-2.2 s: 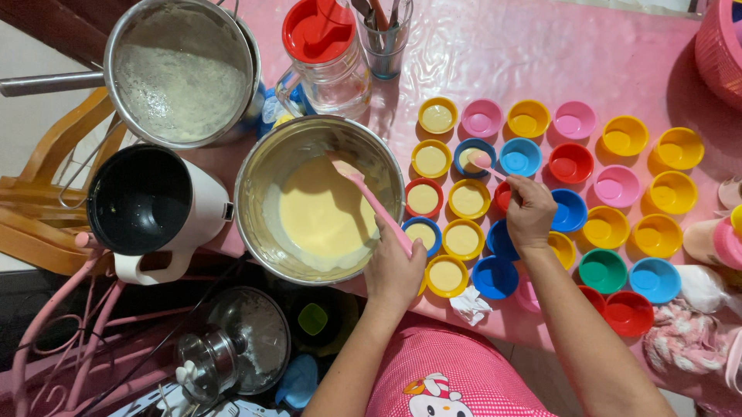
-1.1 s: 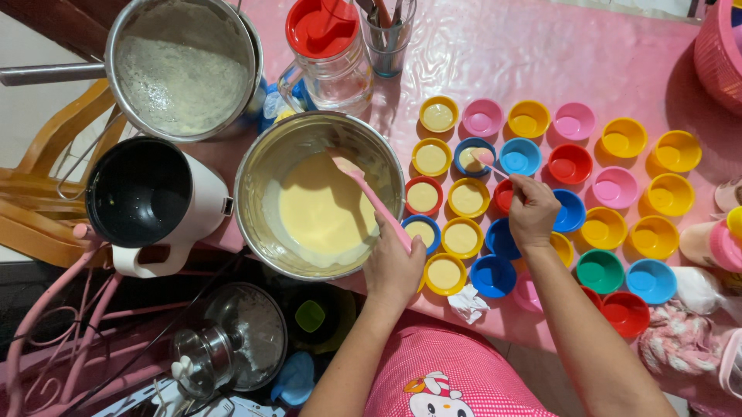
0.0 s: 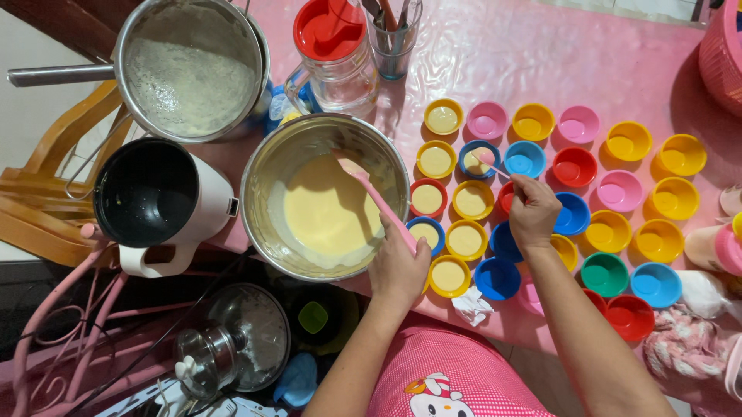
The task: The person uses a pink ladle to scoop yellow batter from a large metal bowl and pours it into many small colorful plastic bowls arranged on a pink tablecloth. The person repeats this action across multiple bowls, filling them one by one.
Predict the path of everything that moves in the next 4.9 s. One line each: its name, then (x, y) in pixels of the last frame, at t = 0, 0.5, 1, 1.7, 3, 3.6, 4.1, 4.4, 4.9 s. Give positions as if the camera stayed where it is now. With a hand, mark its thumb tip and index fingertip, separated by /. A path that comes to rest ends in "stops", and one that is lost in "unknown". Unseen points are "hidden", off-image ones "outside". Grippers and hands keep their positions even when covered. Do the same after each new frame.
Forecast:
pink silicone spatula: (380, 203) (380, 203) (380, 205) (380, 203) (380, 203) (366, 208) (335, 217) (319, 202) (300, 208)
small pink measuring spoon: (495, 167) (494, 170) (494, 172) (494, 171) (504, 161) (509, 165) (429, 176) (371, 201) (347, 210)
left hand: (428, 243)/(383, 215) (429, 244)/(383, 216) (426, 244)/(381, 216) (427, 244)/(382, 216) (426, 245)/(381, 216) (400, 267)/(366, 228) (342, 258)/(327, 243) (328, 250)/(317, 234) (305, 252)/(297, 237)
right hand: (518, 185)/(509, 176) (517, 186)/(508, 180) (518, 187)/(509, 180) (519, 188)/(509, 180) (527, 184)/(527, 170) (514, 185)/(511, 179) (452, 194)/(445, 177) (394, 205)/(384, 192) (367, 203)/(360, 205)

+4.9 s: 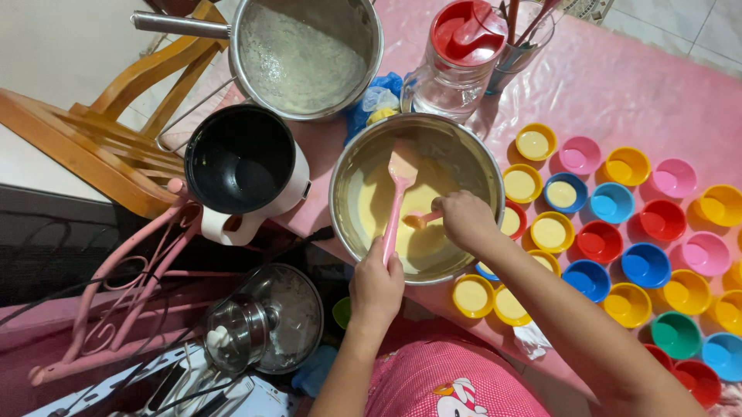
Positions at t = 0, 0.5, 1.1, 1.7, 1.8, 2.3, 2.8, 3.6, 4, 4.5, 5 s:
pink silicone spatula: (395, 208) (387, 208) (433, 221) (460, 229) (461, 231) (465, 256) (464, 240) (474, 215) (489, 209) (499, 211) (481, 216)
small pink measuring spoon: (427, 218) (411, 240) (481, 202) (502, 180) (502, 178) (496, 171) (486, 189) (603, 202) stops
left hand: (395, 254)/(383, 236) (385, 257)/(377, 237) (424, 282)/(413, 254) (447, 303)/(435, 268) (449, 307)/(436, 271) (457, 331)/(442, 296) (460, 302)/(443, 272) (526, 259)/(472, 227) (543, 250)/(487, 218) (557, 260)/(509, 224) (527, 277)/(505, 245)
right hand: (451, 215)/(440, 215) (423, 234)/(423, 232) (510, 206)/(497, 202) (526, 192)/(518, 183) (524, 187)/(517, 180) (516, 183)/(509, 174) (513, 199)/(500, 192) (617, 222)/(616, 204) (616, 221)/(618, 202) (621, 222)/(619, 207) (623, 220)/(616, 215)

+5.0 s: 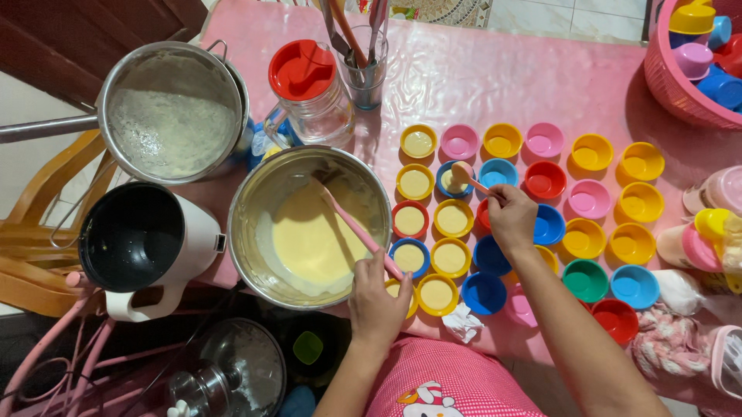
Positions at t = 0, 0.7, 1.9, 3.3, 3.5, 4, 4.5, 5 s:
small pink measuring spoon: (472, 181) (473, 188) (472, 197) (475, 199) (475, 197) stops
right hand: (492, 195)/(486, 192) (493, 204)/(489, 199) (486, 212)/(486, 218) stops

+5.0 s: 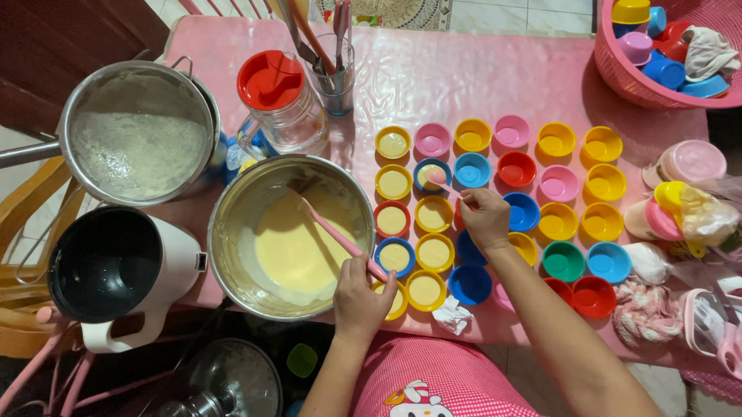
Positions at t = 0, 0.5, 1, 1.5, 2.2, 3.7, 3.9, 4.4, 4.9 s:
pink silicone spatula: (339, 236) (338, 236) (333, 237) (305, 245) (290, 248) (339, 244) (341, 243) (351, 249) (366, 234)
small pink measuring spoon: (446, 186) (446, 187) (458, 178) (450, 177) (330, 238) (359, 193) (352, 188) (351, 208) (404, 189)
left hand: (397, 275)/(372, 256) (397, 275)/(372, 258) (387, 283)/(363, 261) (326, 295)/(297, 272) (291, 301)/(280, 294) (346, 306)/(331, 286) (356, 310)/(336, 287) (373, 306)/(350, 288) (417, 246)/(363, 230)
right hand: (460, 201)/(463, 204) (460, 201)/(463, 203) (466, 192)/(474, 196) (455, 195)/(458, 192) (343, 231)/(342, 236) (380, 194)/(372, 189) (372, 190)/(365, 184) (372, 206)/(362, 204) (424, 193)/(416, 186)

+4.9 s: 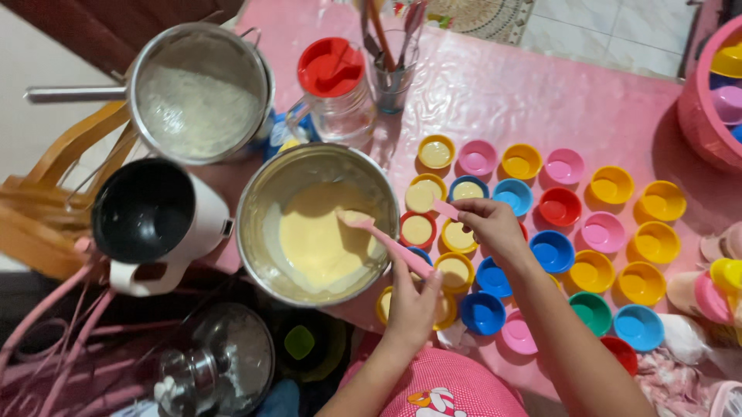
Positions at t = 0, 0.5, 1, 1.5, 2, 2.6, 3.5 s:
pink silicone spatula: (388, 242) (395, 206) (378, 189) (371, 189) stops
small pink measuring spoon: (437, 205) (493, 172) (496, 161) (499, 153) (497, 150) (493, 156) (498, 158)
left hand: (437, 269)/(387, 239) (457, 220)/(453, 189) (442, 177)/(431, 145) (443, 184)/(431, 148) (441, 192)/(434, 168) stops
right hand: (456, 214)/(450, 204) (506, 185)/(505, 175) (506, 176)/(508, 164) (514, 173)/(516, 157) (518, 169)/(510, 157) (515, 176)/(509, 167) (517, 170)/(511, 166)

